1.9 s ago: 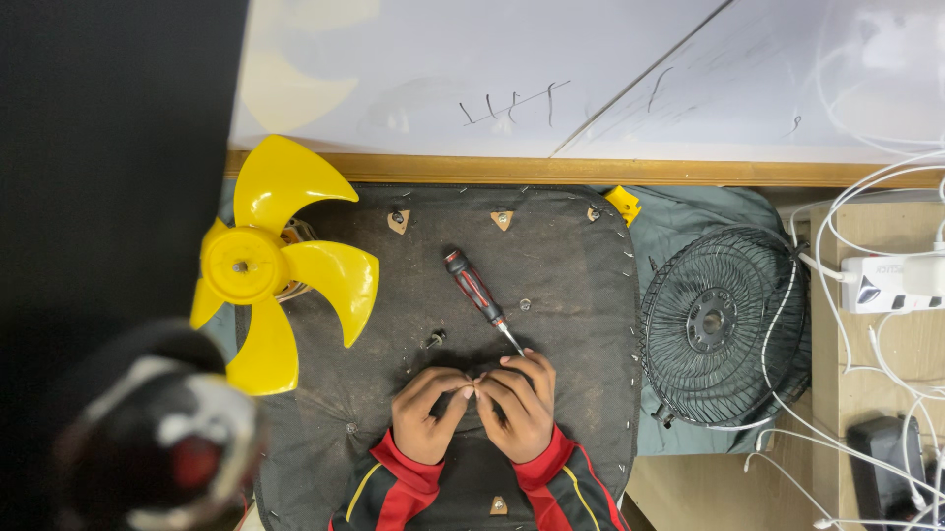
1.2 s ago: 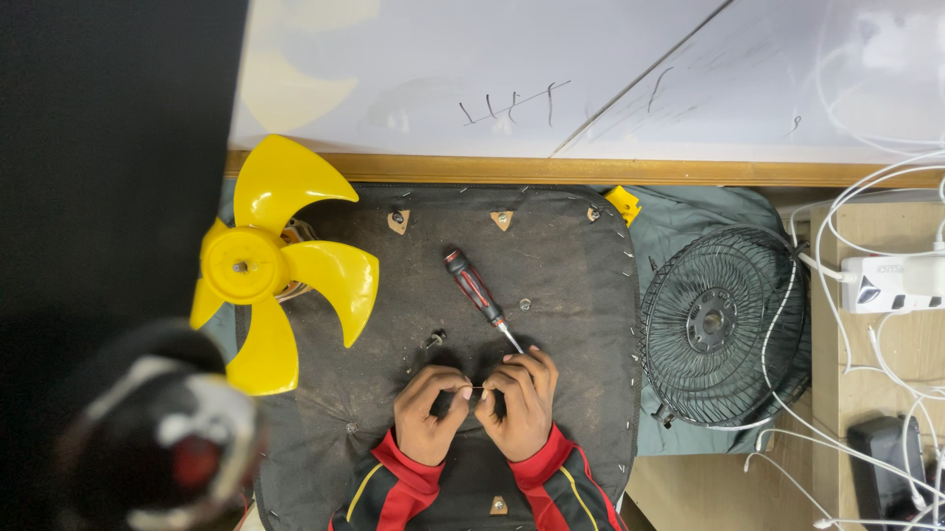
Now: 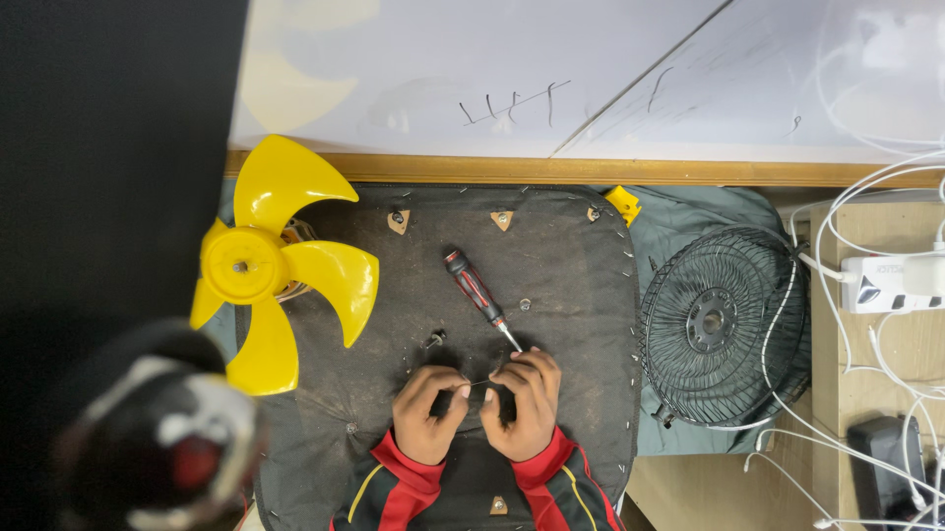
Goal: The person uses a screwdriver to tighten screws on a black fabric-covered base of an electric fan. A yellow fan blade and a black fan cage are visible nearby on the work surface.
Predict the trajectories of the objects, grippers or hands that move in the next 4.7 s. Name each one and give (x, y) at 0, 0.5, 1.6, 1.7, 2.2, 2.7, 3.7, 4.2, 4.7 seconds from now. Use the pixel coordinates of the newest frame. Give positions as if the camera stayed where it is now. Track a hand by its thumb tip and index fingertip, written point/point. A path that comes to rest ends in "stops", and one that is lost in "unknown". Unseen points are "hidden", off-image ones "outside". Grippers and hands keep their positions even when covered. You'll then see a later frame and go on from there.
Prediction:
short thin wire: (480, 383) (474, 384) (458, 385) (457, 383) (473, 389) (469, 394) (470, 393) (469, 395) (456, 386)
right hand: (490, 387)/(495, 376) (478, 385)/(480, 383) (509, 380)/(514, 375) (513, 379)/(518, 371) (477, 391)/(482, 389) (475, 392)/(481, 391) (477, 392)/(481, 393) (474, 389)/(481, 393) (507, 383)/(512, 380)

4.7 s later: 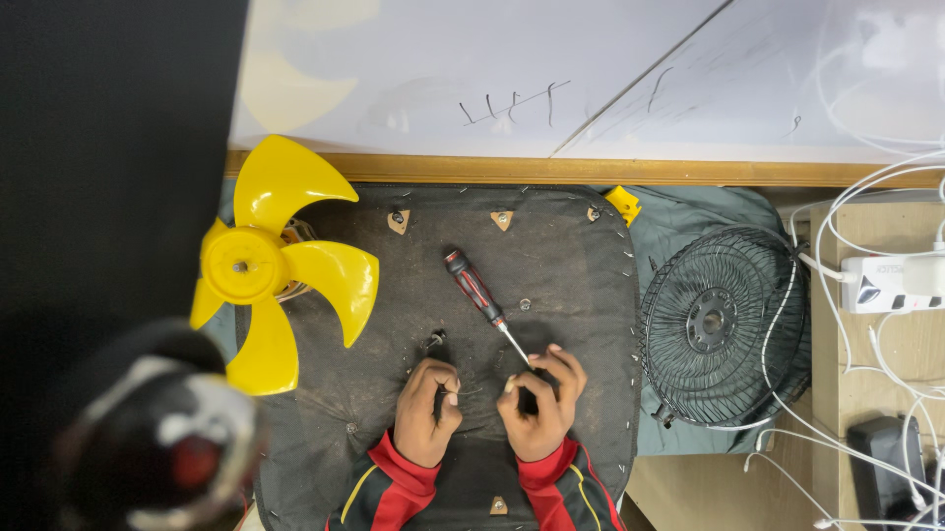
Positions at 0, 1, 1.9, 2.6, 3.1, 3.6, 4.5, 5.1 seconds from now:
short thin wire: (458, 386) (477, 393) (465, 393) (477, 395) (472, 399) (475, 399) (473, 391) (481, 389)
right hand: (508, 384)/(513, 381) (480, 394)/(483, 393) (506, 387)/(510, 387) (487, 395)/(491, 398) (474, 396)/(484, 398) (483, 393)/(494, 391) (482, 396)/(484, 384) (497, 390)/(502, 388)

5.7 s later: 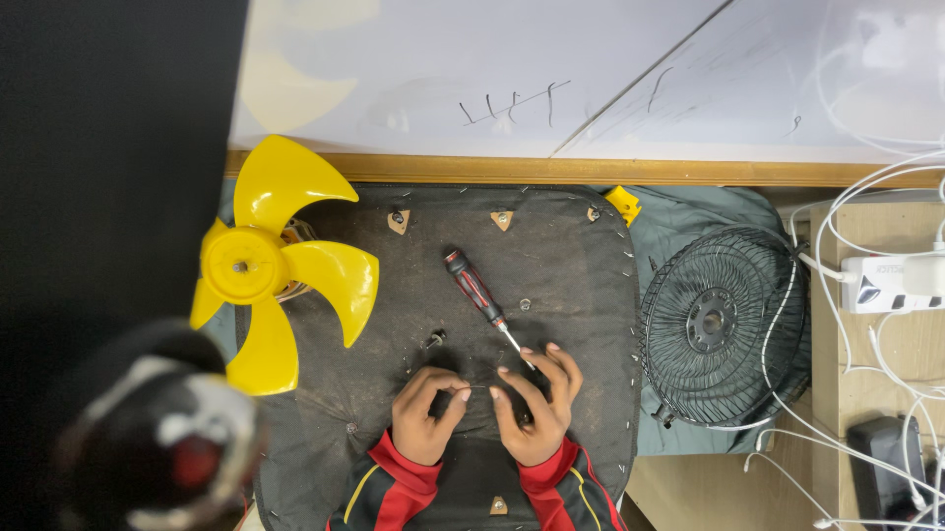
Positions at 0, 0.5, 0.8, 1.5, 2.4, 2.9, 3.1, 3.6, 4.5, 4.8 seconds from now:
short thin wire: (478, 386) (483, 382) (492, 377) (474, 389) (471, 395) (471, 397) (470, 398) (470, 402) (466, 398) (462, 411)
left hand: (465, 391)/(460, 384) (463, 390)/(458, 384) (464, 390)/(459, 384) (467, 395)/(467, 387) (465, 400)/(462, 395) (465, 402)/(463, 396) (464, 404)/(464, 398) (471, 408)/(463, 399) (464, 402)/(460, 400) (461, 412)/(460, 410)
right hand: (497, 387)/(501, 375) (502, 379)/(508, 373) (502, 385)/(506, 379) (480, 394)/(480, 391) (474, 400)/(478, 394) (473, 402)/(477, 394) (474, 403)/(477, 395) (471, 407)/(478, 398) (467, 409)/(467, 393) (471, 416)/(466, 411)

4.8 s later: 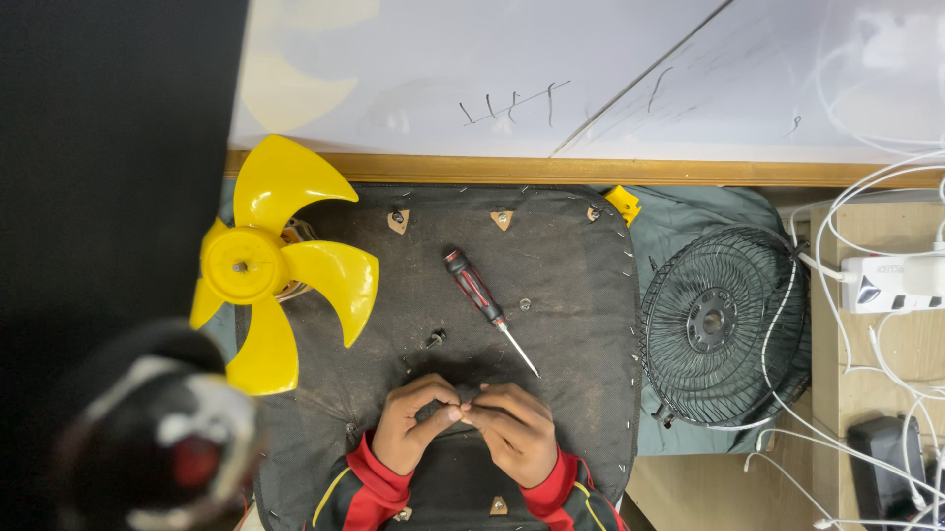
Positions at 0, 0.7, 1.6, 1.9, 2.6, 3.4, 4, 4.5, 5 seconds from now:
short thin wire: (462, 409) (468, 412) (489, 421) (484, 413) (487, 417) (491, 415) (488, 427) (490, 422) (486, 433)
left hand: (461, 410)/(460, 408) (453, 414)/(450, 408) (482, 430)/(477, 418) (474, 415)/(472, 414) (470, 430)/(474, 415) (467, 432)/(485, 411) (483, 431)/(482, 420) stops
right hand: (471, 414)/(466, 409) (484, 425)/(488, 417) (491, 428)/(491, 421) (501, 420)/(504, 403) (494, 418)/(486, 419) (500, 420)/(492, 415) (494, 432)/(500, 424) (497, 426)/(491, 421) (488, 436)/(496, 428)

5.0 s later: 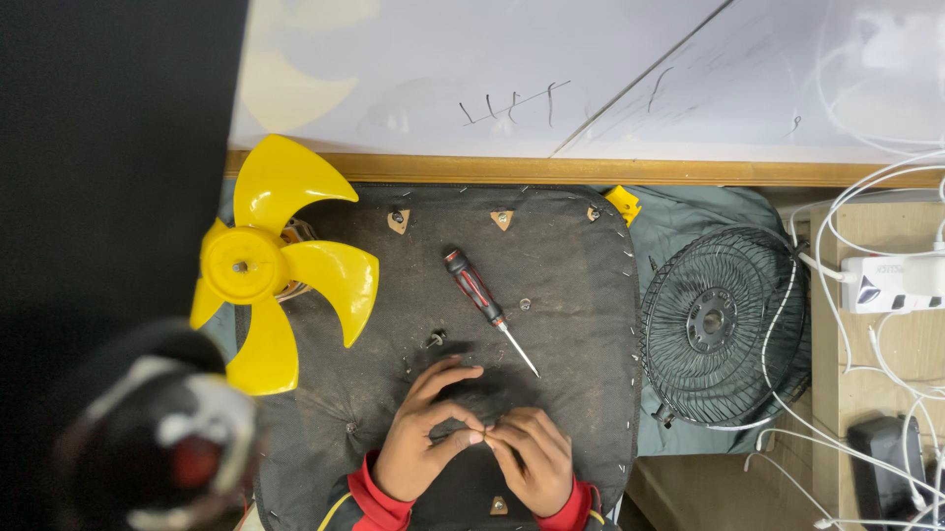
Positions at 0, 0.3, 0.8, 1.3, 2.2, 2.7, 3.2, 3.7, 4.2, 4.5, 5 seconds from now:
short thin wire: (486, 432) (486, 423) (484, 424) (485, 396) (480, 384) (478, 384) (479, 384) (481, 382) (482, 382) (487, 388) hidden
left hand: (482, 436)/(477, 424) (472, 437)/(475, 420) (475, 428)/(473, 419) (473, 404)/(474, 394) (467, 381)/(471, 377) (473, 382)/(470, 377) (473, 384)/(468, 377) (473, 383)/(468, 375) (472, 383)/(469, 375) (480, 395)/(473, 376) (463, 378)/(460, 375)
right hand: (488, 435)/(496, 427) (493, 426)/(489, 423) (483, 433)/(493, 425) (487, 403)/(478, 401) (485, 384)/(482, 379) (483, 382)/(484, 383) (484, 386)/(485, 376) (489, 381)/(486, 377) (492, 380)/(487, 374) (493, 390)/(490, 383) (541, 332)/(538, 320)

